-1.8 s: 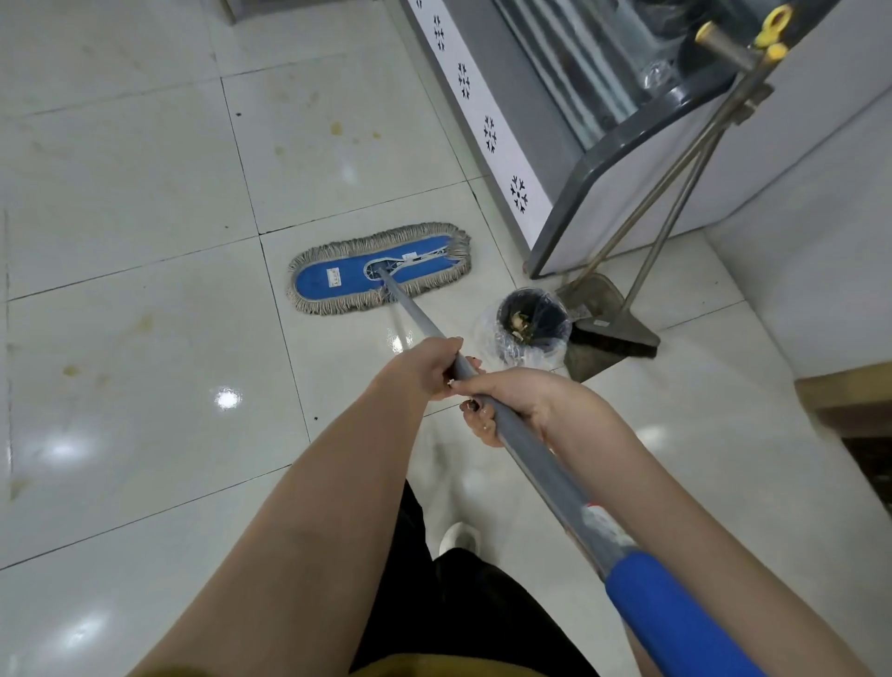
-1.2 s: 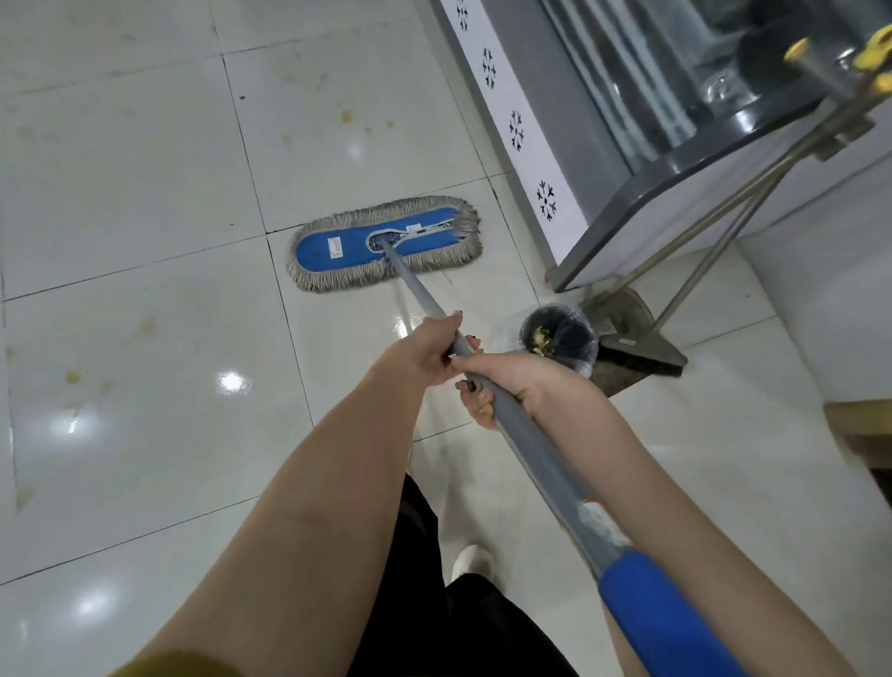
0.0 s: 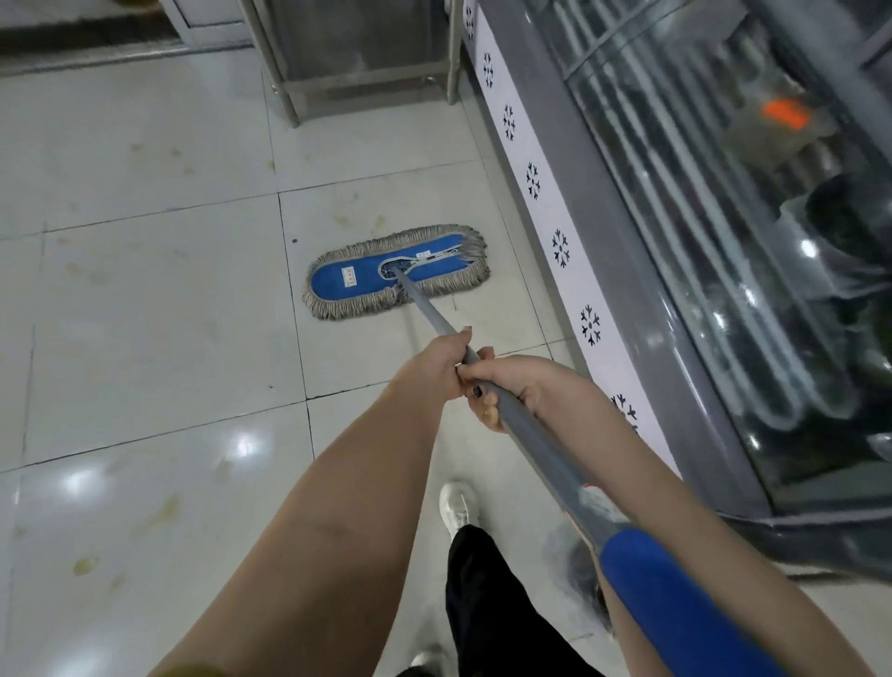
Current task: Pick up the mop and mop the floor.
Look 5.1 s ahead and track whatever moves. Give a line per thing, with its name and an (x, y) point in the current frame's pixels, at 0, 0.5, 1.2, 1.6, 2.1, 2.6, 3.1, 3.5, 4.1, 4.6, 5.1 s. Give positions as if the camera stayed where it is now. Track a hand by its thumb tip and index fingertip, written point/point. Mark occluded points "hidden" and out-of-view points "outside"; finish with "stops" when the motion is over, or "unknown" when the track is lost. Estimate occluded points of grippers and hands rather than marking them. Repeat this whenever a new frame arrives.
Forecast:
blue flat mop with gray handle: (397, 269) (364, 125) outside outside (306, 80) (326, 177) (294, 116) (272, 73) (245, 120) (242, 267) (191, 398)
left hand: (473, 330)/(473, 347) (424, 194)/(430, 213) (349, 56)/(349, 67) (345, 71)/(341, 76) (371, 165)/(373, 178) (400, 263)/(402, 276) (370, 195)/(370, 211) (347, 149)/(345, 162) (327, 210)/(324, 219) (344, 346)/(343, 361) (315, 472)/(314, 496)
right hand: (453, 373)/(472, 386) (407, 212)/(419, 210) (316, 48)/(320, 43) (306, 44)/(312, 40) (332, 152)/(337, 154) (364, 271)/(371, 290) (330, 195)/(333, 202) (303, 139)/(302, 146) (268, 211)/(274, 221) (278, 382)/(286, 391) (230, 567)/(230, 577)

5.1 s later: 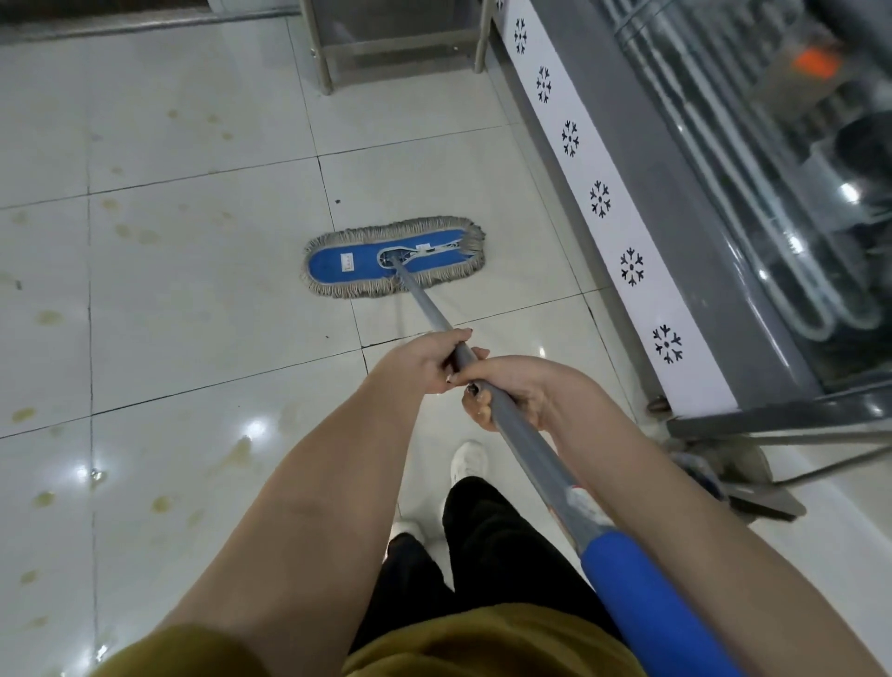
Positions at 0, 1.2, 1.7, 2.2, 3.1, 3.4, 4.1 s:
blue flat mop with gray handle: (394, 257) (428, 561) (362, 464) (264, 334) (238, 138) (233, 96) (134, 5)
left hand: (475, 337)/(479, 354) (544, 590)/(552, 630) (494, 501)/(494, 528) (387, 384)/(385, 402) (345, 194)/(353, 203) (334, 153)/(342, 161) (244, 65)/(254, 71)
right hand: (449, 383)/(458, 385) outside (493, 590)/(514, 605) (361, 452)/(372, 453) (338, 216)/(347, 203) (331, 168)/(338, 152) (231, 57)/(235, 38)

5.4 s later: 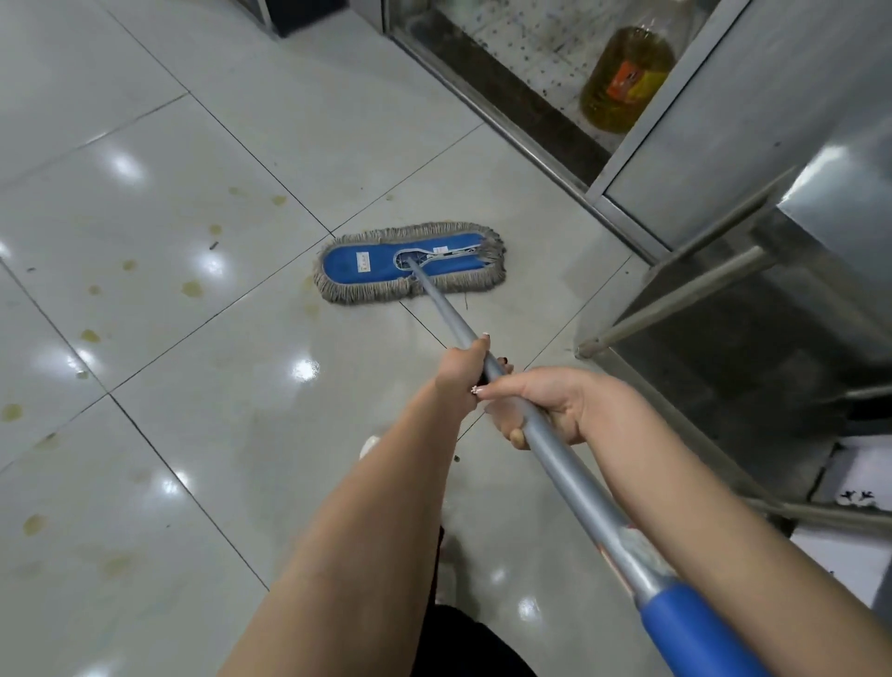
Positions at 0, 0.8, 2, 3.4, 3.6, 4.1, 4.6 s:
blue flat mop with gray handle: (410, 261) (361, 63) (351, 253) (31, 657) (45, 549) (37, 428) outside
left hand: (486, 336)/(489, 357) (423, 154)/(424, 169) (422, 352)/(419, 366) outside (135, 668)/outside (115, 531)/(86, 557) outside
right hand: (469, 399)/(492, 409) (400, 174)/(411, 172) (380, 409)/(395, 411) outside outside outside outside

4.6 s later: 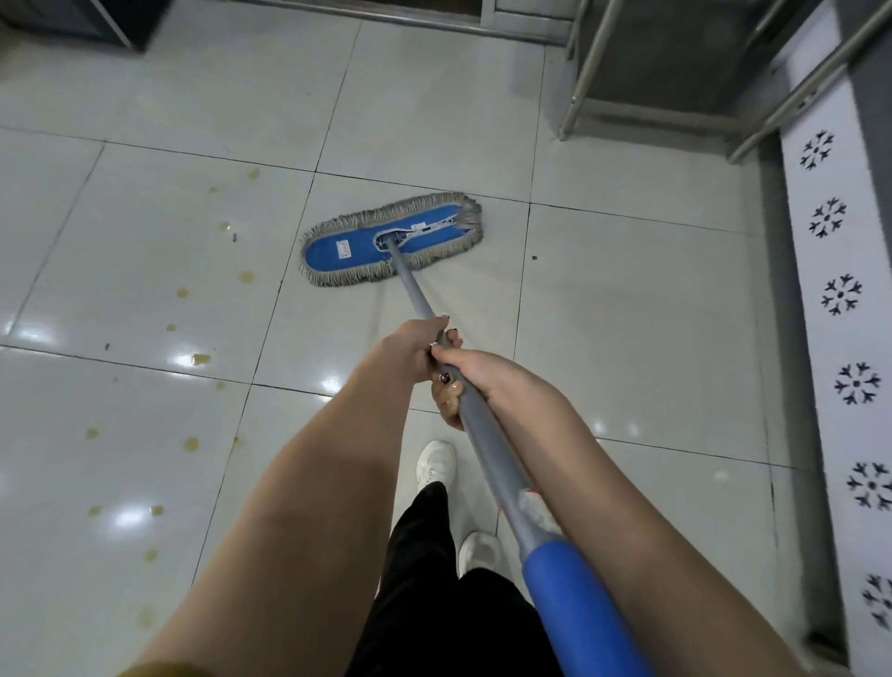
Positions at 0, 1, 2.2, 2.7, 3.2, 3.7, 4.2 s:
blue flat mop with gray handle: (390, 241) (295, 651) outside outside outside outside outside
left hand: (451, 321)/(449, 332) outside outside outside outside outside outside
right hand: (423, 350)/(438, 370) outside outside outside outside outside outside

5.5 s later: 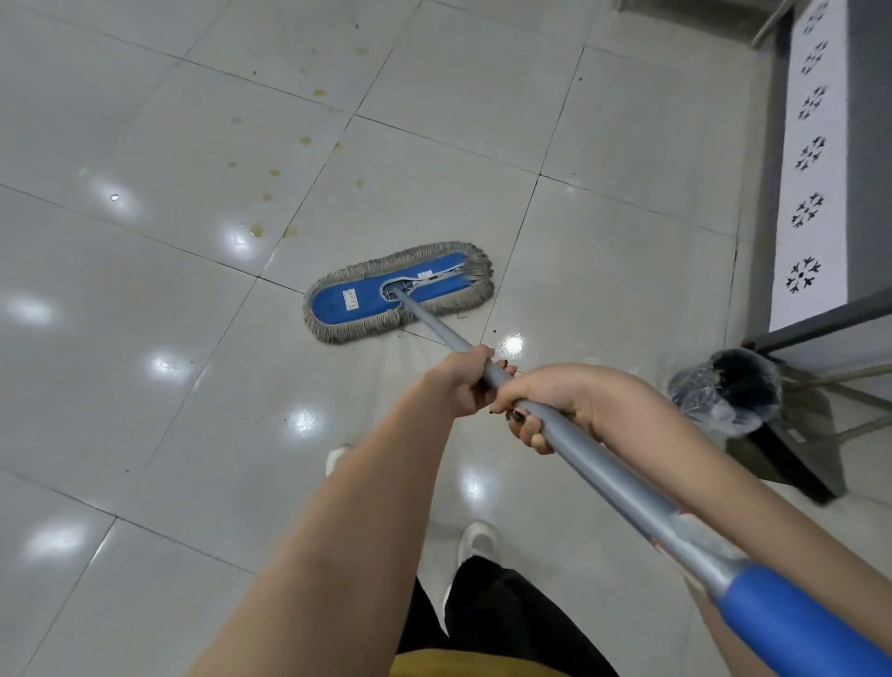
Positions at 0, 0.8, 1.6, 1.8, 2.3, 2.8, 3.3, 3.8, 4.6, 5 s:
blue flat mop with gray handle: (397, 290) (257, 115) (239, 5) (214, 5) (143, 30) (56, 145) outside outside outside outside
left hand: (493, 354)/(497, 365) (345, 194)/(344, 199) (323, 83)/(318, 83) (293, 92)/(291, 99) (220, 141)/(202, 130) (146, 256)/(121, 243) (19, 332)/outside outside outside outside
right hand: (494, 415)/(509, 413) (309, 211)/(309, 198) (287, 81)/(289, 64) (238, 85)/(237, 73) (131, 128)/(120, 112) (37, 270)/(6, 254) outside outside outside outside

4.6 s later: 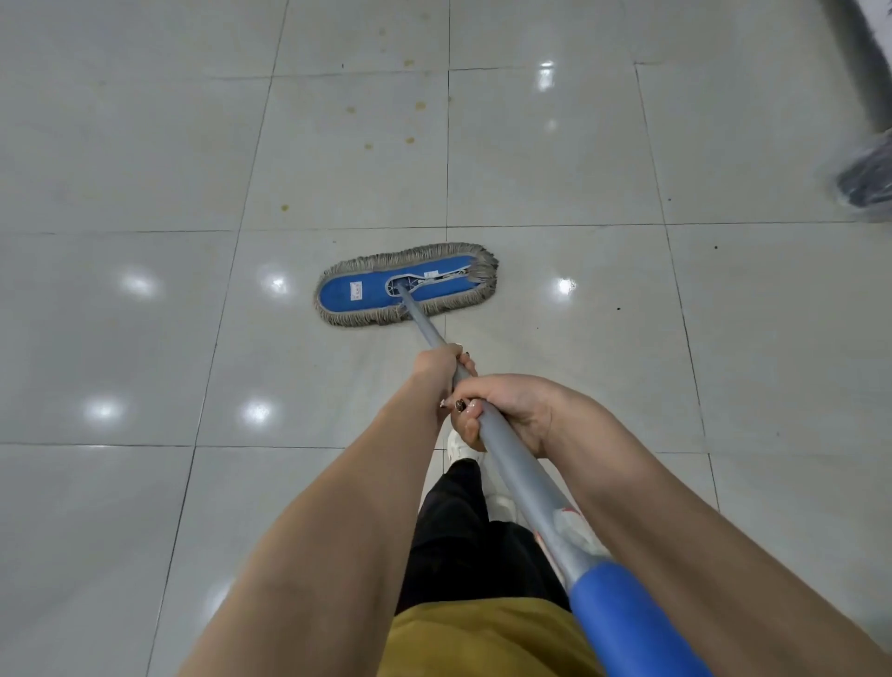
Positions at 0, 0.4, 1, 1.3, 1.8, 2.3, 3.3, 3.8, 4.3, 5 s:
blue flat mop with gray handle: (403, 286) (378, 259) (262, 105) (222, 55) (208, 63) (199, 156) (205, 61) outside outside outside
left hand: (460, 356)/(459, 355) (445, 322)/(442, 325) (342, 187)/(335, 188) (291, 144)/(284, 143) (275, 153)/(266, 157) (278, 245)/(269, 254) (268, 151)/(261, 160) (291, 75)/(291, 87) outside outside
right hand: (446, 408)/(454, 399) (428, 370)/(435, 360) (299, 199)/(302, 183) (237, 146)/(238, 130) (223, 169)/(222, 155) (206, 276)/(204, 268) (200, 147)/(193, 146) (233, 55)/(229, 52) outside outside

